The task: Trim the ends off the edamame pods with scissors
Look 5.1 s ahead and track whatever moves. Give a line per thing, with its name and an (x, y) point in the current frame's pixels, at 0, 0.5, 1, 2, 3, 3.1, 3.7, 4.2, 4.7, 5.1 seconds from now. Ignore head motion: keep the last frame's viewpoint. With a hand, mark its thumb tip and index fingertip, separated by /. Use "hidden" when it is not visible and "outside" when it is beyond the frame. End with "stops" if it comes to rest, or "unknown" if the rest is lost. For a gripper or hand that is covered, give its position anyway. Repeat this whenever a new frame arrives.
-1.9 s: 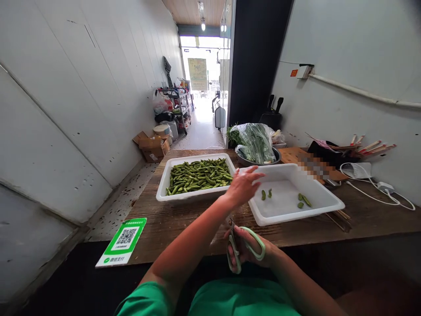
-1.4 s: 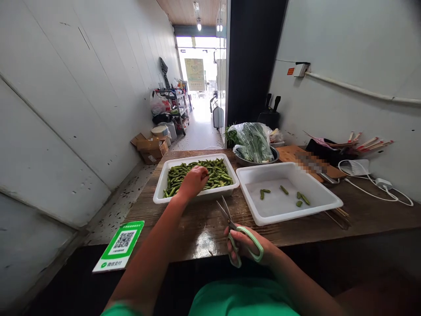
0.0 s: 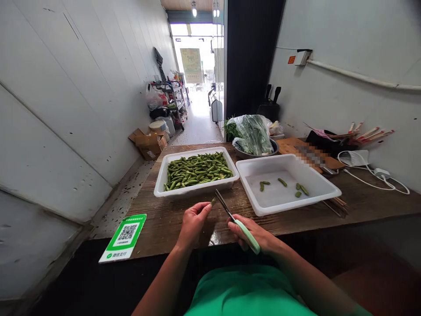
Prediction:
dark edamame pod: (212, 203) (213, 208) (233, 196) (270, 172) stops
green edamame pod: hidden hidden hidden (212, 198) (205, 194) (208, 198) (217, 206) hidden hidden hidden
left hand: (213, 206)/(212, 205) (214, 208)/(215, 211) (225, 194)/(228, 190) (215, 199)/(215, 201) (208, 196)/(206, 196) (209, 197)/(204, 196) (220, 209)/(213, 210) (189, 179)/(187, 174) (201, 173)/(204, 172) (200, 174)/(203, 173)
right hand: (228, 224)/(232, 231) (225, 229)/(234, 237) (227, 224)/(226, 235) (227, 223)/(232, 228) (231, 217)/(223, 227) (230, 218)/(223, 228) (225, 221)/(226, 230) (236, 217)/(226, 231) stops

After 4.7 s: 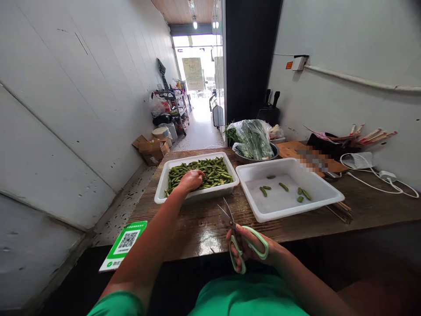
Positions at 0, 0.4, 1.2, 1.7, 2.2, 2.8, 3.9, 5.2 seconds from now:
green edamame pod: hidden hidden (214, 209) (213, 213) (210, 213) (214, 212) (277, 202) (277, 202)
left hand: (201, 179)/(204, 178) (200, 180)/(203, 179) (219, 213)/(213, 217) (218, 217)/(211, 221) (212, 209)/(207, 217) (213, 208)/(209, 215) (203, 184)/(202, 181) (213, 210)/(214, 207)
right hand: (237, 224)/(228, 239) (235, 226)/(227, 238) (224, 233)/(232, 239) (223, 238)/(235, 244) (226, 230)/(224, 242) (224, 233)/(227, 243) (230, 227)/(227, 234) (226, 230)/(229, 237)

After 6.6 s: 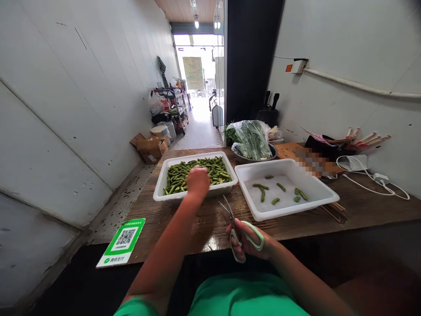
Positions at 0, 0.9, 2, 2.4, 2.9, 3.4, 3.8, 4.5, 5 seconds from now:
scissors with pale green handles: (237, 227) (232, 222) (229, 226) (228, 229) (228, 231) (230, 230) (230, 231) (235, 230) (234, 229)
green edamame pod: hidden (204, 198) (211, 208) (211, 210) (204, 207) (208, 210) (209, 210) (278, 189) (278, 189)
left hand: (212, 176)/(212, 173) (209, 199)/(209, 201) (213, 208)/(212, 213) (214, 210)/(213, 215) (207, 205)/(201, 208) (211, 208)/(203, 214) (212, 209)/(204, 215) (200, 174)/(197, 176) (195, 176)/(193, 175)
right hand: (235, 219)/(226, 231) (224, 221)/(224, 227) (219, 229)/(228, 236) (218, 229)/(226, 240) (223, 231)/(221, 240) (221, 230)/(222, 239) (221, 232)/(224, 241) (234, 221)/(224, 235) (231, 223)/(224, 234)

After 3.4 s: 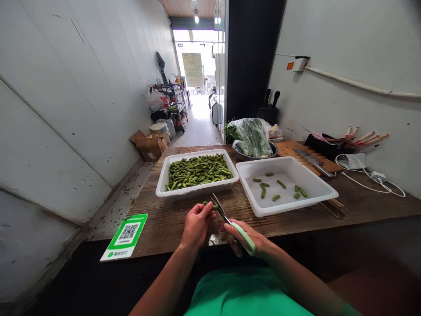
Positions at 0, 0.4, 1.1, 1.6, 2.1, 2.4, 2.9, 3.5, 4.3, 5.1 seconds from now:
scissors with pale green handles: (232, 225) (233, 225) (237, 225) (236, 224) (235, 217) (236, 218) (236, 218) (235, 221) (232, 223) (237, 233)
green edamame pod: (210, 205) (211, 205) (280, 185) stops
green edamame pod: hidden hidden hidden hidden (216, 188) (217, 195) (217, 199) (217, 202) (208, 199) (243, 183)
left hand: (213, 204)/(206, 209) (214, 204)/(206, 210) (202, 171)/(198, 173) (196, 172)/(195, 171) (213, 191)/(216, 188) (212, 201)/(217, 197) (212, 207)/(218, 200) (211, 209)/(219, 201) (208, 198)/(206, 198) (242, 189)/(245, 181)
right hand: (224, 224)/(224, 233) (224, 226)/(226, 236) (236, 216)/(226, 230) (233, 218)/(226, 228) (227, 216)/(227, 224) (227, 218)/(232, 228) (227, 220)/(233, 229) (226, 221)/(231, 233) (228, 221)/(222, 231) (232, 216)/(224, 231)

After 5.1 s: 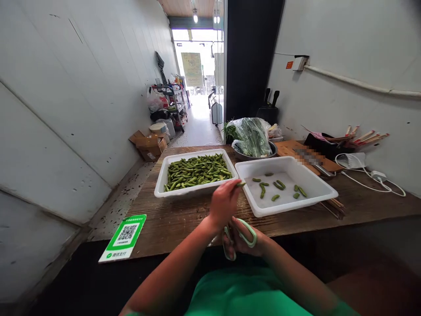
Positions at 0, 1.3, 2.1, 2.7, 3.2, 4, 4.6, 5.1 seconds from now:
scissors with pale green handles: (236, 233) (234, 219) (233, 223) (234, 221) stops
green edamame pod: (241, 183) (265, 184) stops
green edamame pod: hidden (216, 201) (216, 200) (216, 202) (220, 202) (265, 193) stops
green edamame pod: hidden hidden hidden hidden hidden hidden (212, 189) (218, 201)
left hand: (240, 190)/(244, 182) (220, 201)/(219, 206) (216, 199)/(213, 199) (219, 201)/(215, 203) (223, 200)/(220, 202) (196, 180)/(196, 179) (215, 188)/(216, 186) (221, 201)/(220, 203)
right hand: (231, 216)/(223, 232) (225, 223)/(234, 230) (230, 217)/(224, 228) (227, 219)/(225, 227) (231, 216)/(228, 226) (235, 213)/(225, 226) (235, 214)/(226, 224) (228, 219)/(227, 227)

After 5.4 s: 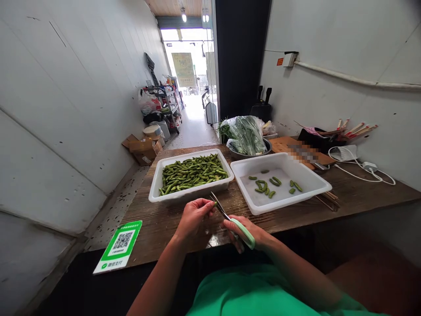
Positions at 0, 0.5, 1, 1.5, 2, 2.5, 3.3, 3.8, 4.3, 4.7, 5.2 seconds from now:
green edamame pod: (213, 205) (209, 200) (213, 203) (214, 203) (215, 202) (270, 192) stops
green edamame pod: hidden hidden hidden hidden hidden hidden (216, 196) (213, 204) (206, 205) (211, 205) (213, 206)
left hand: (216, 202)/(215, 206) (209, 201)/(211, 197) (213, 201)/(208, 202) (212, 202)/(208, 207) (219, 199)/(214, 203) (220, 178)/(224, 175) (217, 198)/(215, 197) (217, 206)/(215, 207) (207, 202)/(202, 201) (212, 205)/(206, 207) (213, 205)/(209, 208)
right hand: (224, 222)/(227, 231) (228, 217)/(223, 228) (227, 219)/(222, 228) (224, 221)/(221, 229) (229, 215)/(226, 229) (235, 210)/(225, 224) (229, 219)/(227, 227) (221, 225)/(231, 233) (227, 219)/(220, 230) (222, 223)/(221, 231) (222, 222)/(222, 233)

